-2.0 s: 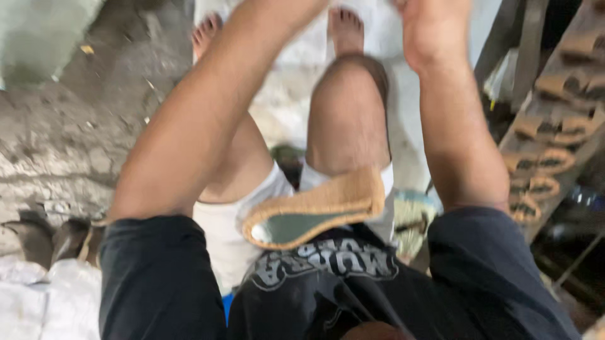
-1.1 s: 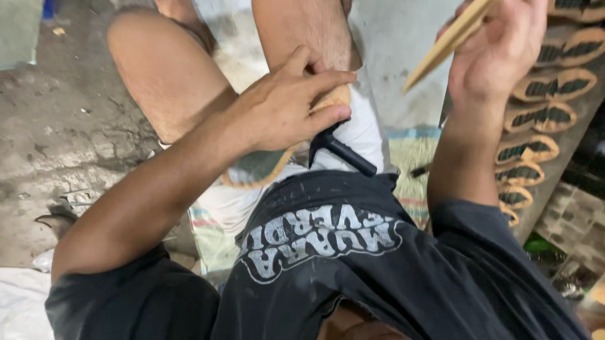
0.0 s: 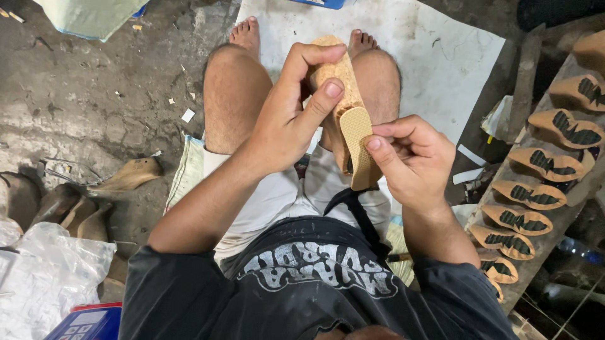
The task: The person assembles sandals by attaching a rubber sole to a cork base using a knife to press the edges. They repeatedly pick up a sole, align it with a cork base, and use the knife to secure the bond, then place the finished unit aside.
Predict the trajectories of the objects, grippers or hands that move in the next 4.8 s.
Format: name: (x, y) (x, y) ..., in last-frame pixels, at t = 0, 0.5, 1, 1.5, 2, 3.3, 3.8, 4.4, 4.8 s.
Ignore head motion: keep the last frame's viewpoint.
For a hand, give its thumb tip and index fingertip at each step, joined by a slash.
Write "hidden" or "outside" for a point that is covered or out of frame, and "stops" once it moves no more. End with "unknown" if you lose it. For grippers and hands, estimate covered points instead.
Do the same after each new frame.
cork wedge sandal base: (340, 99) (338, 100) (332, 103) (331, 100) (337, 105) (324, 120) (366, 183) (371, 182) (372, 168)
tan textured rubber sole: (359, 146) (366, 144) (366, 143) (365, 149) (362, 158) (381, 137) (381, 174) (365, 180) (357, 176)
left hand: (337, 88)/(335, 60) (353, 95)/(346, 55) (364, 105)/(341, 55) (361, 101)/(340, 57) (369, 110)/(335, 49) (314, 136)/(260, 91) (359, 223)/(335, 148) (362, 206)/(353, 152) (357, 187)/(348, 146)
right hand: (373, 141)/(378, 133) (378, 139)/(384, 133) (369, 142)/(382, 119) (362, 138)/(374, 119) (363, 137)/(374, 120) (430, 138)/(430, 135) (405, 155)/(414, 140) (380, 160)/(391, 146) (371, 157)/(383, 141)

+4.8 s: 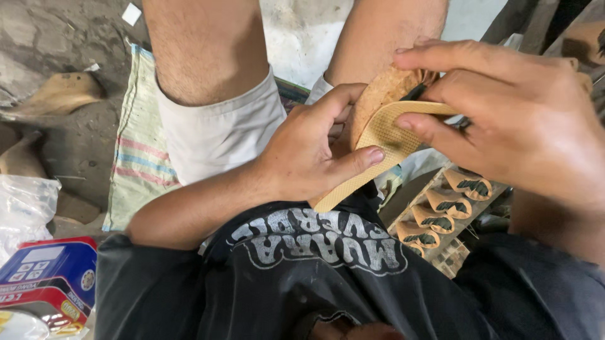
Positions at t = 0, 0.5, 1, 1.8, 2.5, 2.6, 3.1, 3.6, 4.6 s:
cork wedge sandal base: (373, 109) (352, 116) (358, 146) (347, 123) (340, 101) (332, 102) (332, 107) (328, 81) (320, 95)
tan textured rubber sole: (380, 142) (355, 152) (361, 169) (356, 177) (364, 103) (355, 91) (348, 81) (342, 59) (340, 82)
black cobbler's hammer: (382, 182) (382, 182) (382, 182) (382, 182) (353, 154) (358, 153) (397, 176) (395, 146) (411, 16)
left hand: (375, 155)/(369, 93) (329, 168)/(326, 85) (333, 182)/(352, 124) (357, 182)/(360, 149) (366, 84)/(359, 32) (351, 62)/(355, 30) (318, 18)/(328, 23) (321, 8)/(327, 10) (317, 25)/(318, 20)
right hand: (408, 122)/(433, 103) (384, 148)/(408, 129) (393, 164)/(406, 143) (369, 178)/(374, 150) (358, 167)/(362, 130) (351, 167)/(356, 132) (365, 162)/(368, 151) (357, 130)/(361, 124) (345, 27)/(345, 17)

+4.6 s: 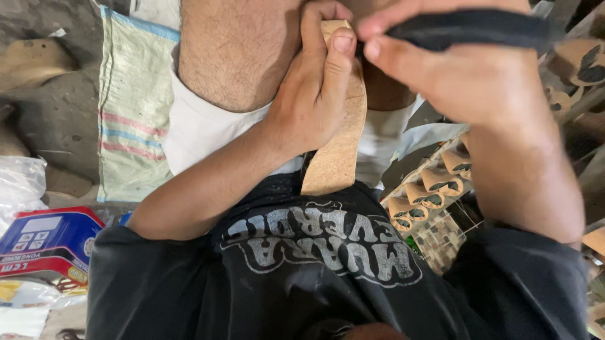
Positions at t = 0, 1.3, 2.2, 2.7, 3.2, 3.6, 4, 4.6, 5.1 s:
cork wedge sandal base: (340, 118) (444, 139) (387, 121) (399, 112) (392, 118) (385, 119) (457, 206) (548, 231) (503, 186)
tan textured rubber sole: (364, 104) (459, 189) (403, 129) (417, 112) (409, 121) (402, 130) (494, 227) (571, 244) (523, 196)
black cobbler's hammer: (458, 30) (496, 253) (439, 184) (441, 152) (447, 147) (474, 86) outside (562, 295) (515, 241)
left hand: (343, 40)/(341, 23) (441, 201)/(499, 201) (412, 80)/(375, 62) (425, 71)/(392, 52) (417, 62)/(405, 32) (396, 66)/(387, 51) (467, 237)/(503, 171) (504, 272)/(565, 270) (484, 245)/(495, 249)
right hand: (376, 44)/(378, 30) (453, 242)/(460, 232) (412, 186)/(415, 178) (416, 154)/(420, 145) (410, 138)/(415, 131) (428, 78)/(430, 69) (566, 179)/(561, 165) (542, 295)/(543, 276) (488, 238)/(494, 231)

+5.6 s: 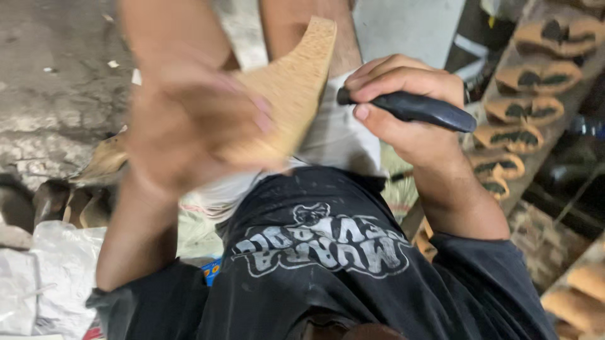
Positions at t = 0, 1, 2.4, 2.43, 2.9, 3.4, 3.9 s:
cork wedge sandal base: (279, 99) (239, 71) (225, 44) (211, 28) outside (266, 55) (215, 78)
tan textured rubber sole: (304, 113) (249, 88) (213, 12) outside (221, 30) (236, 63) hidden
black cobbler's hammer: (411, 107) (346, 92) (362, 152) (358, 149) (301, 156) (301, 156) hidden
left hand: (273, 156)/(260, 118) (239, 114)/(200, 83) (188, 68)/(146, 16) (160, 59)/(126, 7) (252, 80)/(254, 67) (207, 97)/outside outside
right hand: (360, 110)/(363, 100) (293, 90)/(286, 82) (331, 135)/(326, 112) (333, 137)/(326, 106) (303, 160)/(312, 74) (350, 138)/(326, 76) (273, 182)/(248, 134)

